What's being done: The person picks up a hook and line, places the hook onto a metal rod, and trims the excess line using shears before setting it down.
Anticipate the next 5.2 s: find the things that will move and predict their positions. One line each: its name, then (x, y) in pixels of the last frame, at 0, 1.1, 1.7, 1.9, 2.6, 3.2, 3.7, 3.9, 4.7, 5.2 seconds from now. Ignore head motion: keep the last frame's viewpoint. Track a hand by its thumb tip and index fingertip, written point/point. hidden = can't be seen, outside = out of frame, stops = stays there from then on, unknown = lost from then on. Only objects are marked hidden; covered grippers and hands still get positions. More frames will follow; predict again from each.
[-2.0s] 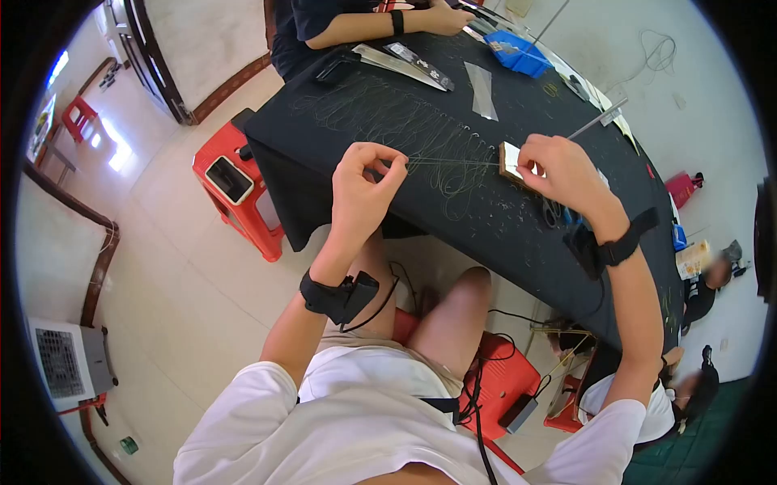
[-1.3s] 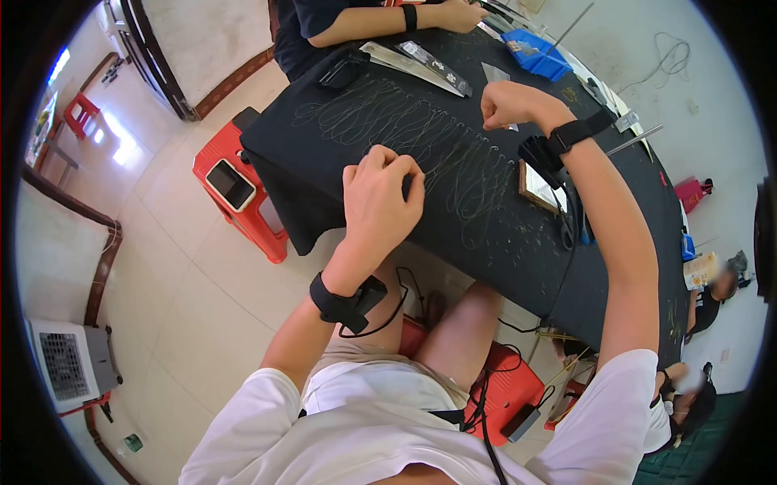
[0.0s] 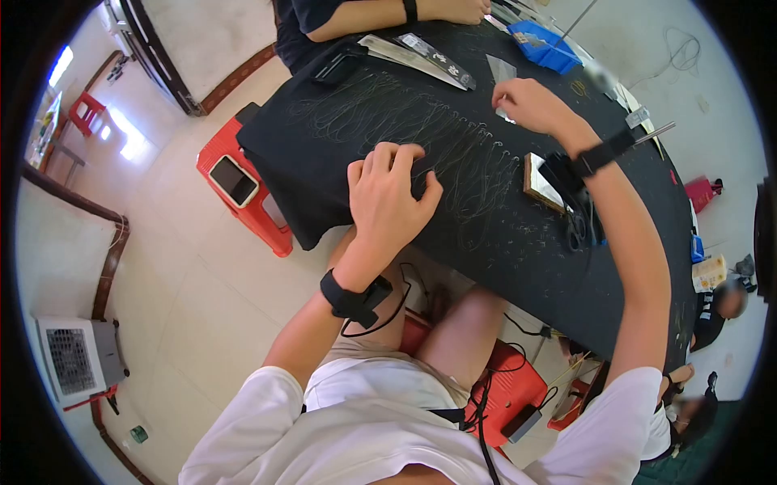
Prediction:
thin fishing line with hook: hidden (683, 322) (674, 325) (686, 321) (611, 270) (601, 183) (590, 150) (575, 137) (577, 169) (571, 169)
left hand: (425, 175)/(421, 158) (437, 176)/(437, 152) (436, 176)/(447, 156) (437, 177)/(448, 159) (606, 251)/(604, 249) (608, 194)/(598, 215) (593, 154)/(591, 179) (590, 149)/(589, 174) (580, 153)/(580, 173) (573, 154)/(575, 173)
right hand: (503, 98)/(500, 99) (661, 321)/(658, 326) (679, 311)/(677, 312) (696, 306)/(693, 306) (634, 265)/(628, 263) (591, 208)/(585, 200) (578, 182)/(586, 164) (577, 162)/(570, 162) (596, 200)/(602, 189) (588, 232)/(596, 234)

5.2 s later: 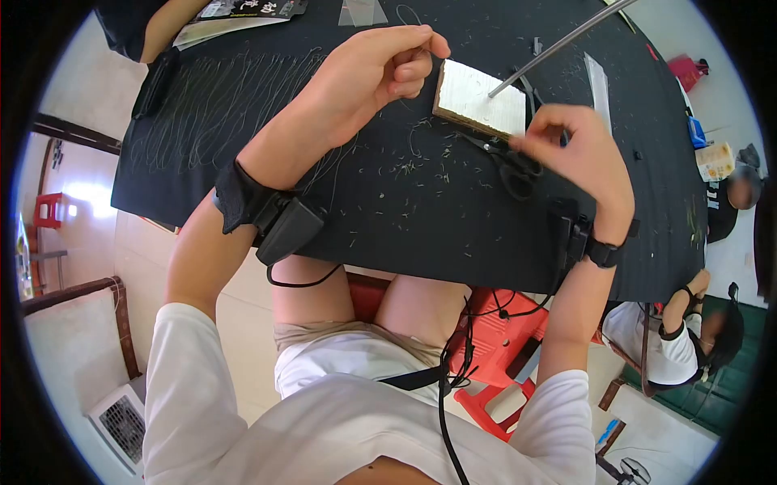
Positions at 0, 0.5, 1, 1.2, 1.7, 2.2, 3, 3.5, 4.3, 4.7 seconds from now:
black-handled shears: (507, 159) (502, 153) (487, 149) (481, 130) (471, 154) (484, 96) (489, 98) (489, 106) (490, 97) (490, 98)
thin fishing line with hook: (427, 55) (428, 60) (420, 55) (419, 51) (423, 59) (418, 116) (457, 86) (403, 114) (455, 77) (421, 79)
left hand: (423, 28)/(442, 58) (428, 37)/(450, 68) (419, 33)/(440, 62) (418, 29)/(442, 58) (424, 39)/(445, 67) (441, 56)/(463, 75) (457, 78)/(452, 103) (439, 31)/(448, 86) (469, 81)/(456, 84) (449, 64)/(444, 75)
right hand: (519, 144)/(539, 142) (526, 176)/(536, 161) (521, 165)/(520, 138) (516, 161)/(518, 134) (513, 170)/(506, 142) (521, 126)/(521, 94) (512, 123)/(517, 95) (503, 135)/(517, 108) (509, 137)/(525, 80) (510, 138)/(525, 83)

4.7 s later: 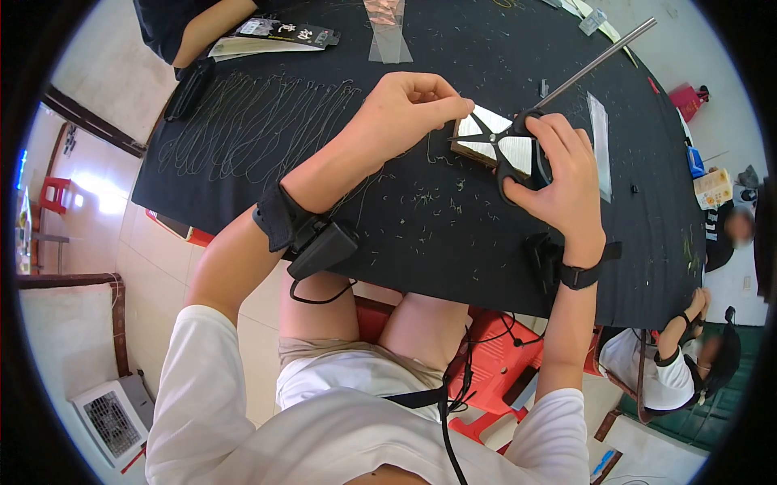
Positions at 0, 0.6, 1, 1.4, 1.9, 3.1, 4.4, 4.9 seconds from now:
black-handled shears: (501, 141) (507, 136) (512, 133) (512, 133) (453, 205) stops
thin fishing line with hook: (444, 121) (481, 124) (473, 111) (456, 103) (451, 97) (481, 159) (506, 154) (526, 169)
left hand: (469, 110)/(464, 119) (485, 125)/(471, 147) (475, 107)/(465, 135) (459, 85)/(467, 108) (448, 64)/(480, 87) (478, 94)/(510, 126) (475, 106)/(482, 125) (476, 168)/(475, 167)
right hand: (516, 175)/(531, 127) (517, 174)/(533, 128) (519, 173)/(536, 128) (520, 172)/(537, 129) (490, 223)/(493, 187) (491, 174)/(488, 163) (611, 152)/(589, 137) (629, 153)/(609, 138)

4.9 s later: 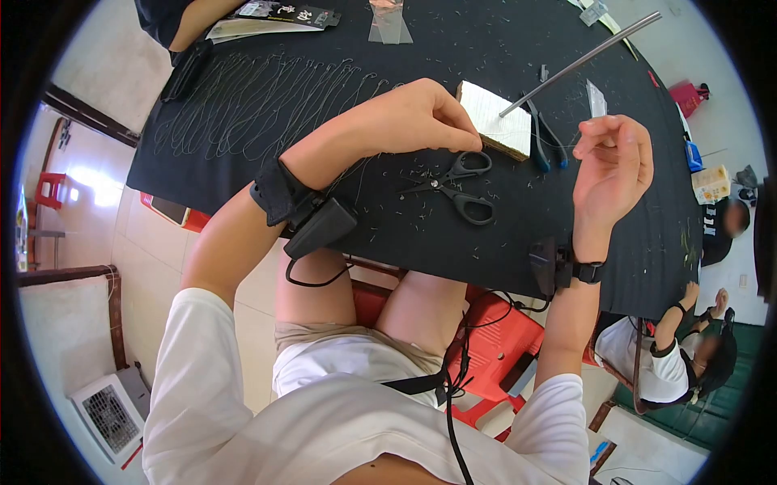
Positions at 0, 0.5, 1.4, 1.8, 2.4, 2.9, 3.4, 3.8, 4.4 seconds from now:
thin fishing line with hook: (528, 145) (502, 123) (473, 151) (499, 94) (507, 109) (504, 142) (493, 118) (496, 122) (503, 115)
left hand: (478, 145)/(476, 144) (494, 104)/(504, 110) (498, 122)/(510, 123) (476, 75)/(481, 88) (484, 127)/(489, 122) (488, 143)/(491, 138) (484, 106)/(488, 105) (483, 121)/(488, 116) (491, 123)/(493, 127)
right hand: (630, 133)/(611, 118) (523, 118)/(514, 115) (487, 138)/(488, 123) (519, 121)/(519, 107) (536, 113)/(535, 98) (522, 120)/(522, 106) (526, 115)/(519, 102) (525, 117)/(509, 105) (532, 115)/(526, 89)

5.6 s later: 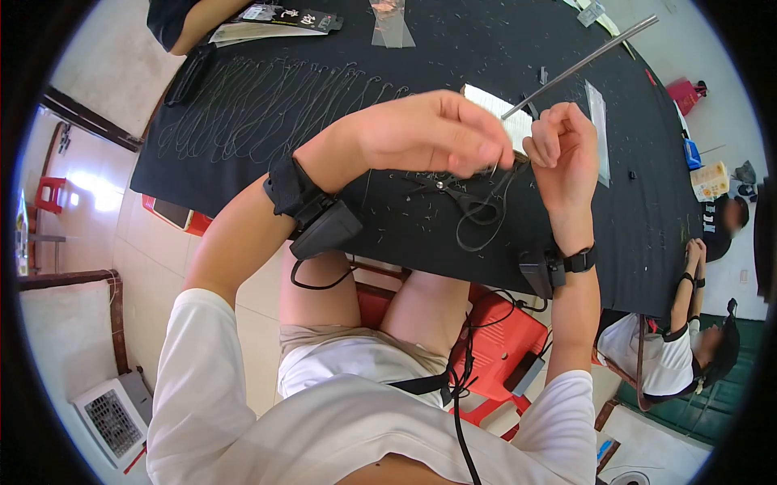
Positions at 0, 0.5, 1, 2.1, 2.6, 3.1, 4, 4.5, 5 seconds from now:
thin fishing line with hook: (490, 204) (498, 117) (497, 120) (496, 127) (499, 131) (500, 130) (498, 124) stops
left hand: (494, 153)/(496, 173) (491, 101)/(503, 105) (489, 106)/(503, 108) (495, 113)/(497, 116) (497, 124)/(498, 126) (495, 123)/(496, 127) (490, 111)/(492, 112) stops
right hand: (576, 108)/(549, 123) (504, 126)/(498, 119) (507, 126)/(498, 120) (509, 125)/(500, 126) (508, 133)/(505, 133) (509, 130)/(506, 129) (511, 124)/(501, 123) (508, 127)/(496, 126) (506, 129)/(495, 127)

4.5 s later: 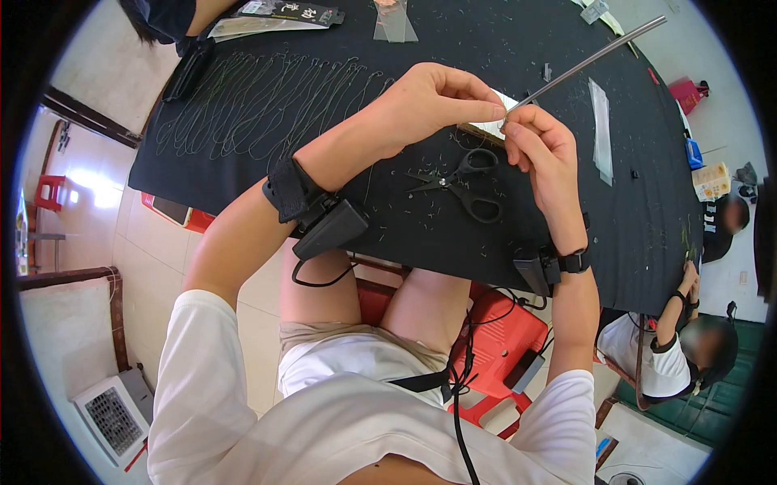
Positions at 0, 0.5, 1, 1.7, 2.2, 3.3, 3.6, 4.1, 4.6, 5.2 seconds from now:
right hand: (513, 124)/(501, 124) (511, 126)/(499, 125) (514, 130)/(503, 127) (530, 118)/(514, 122) (515, 125)/(501, 123) (507, 129)/(502, 128) (505, 129)/(501, 130) stops

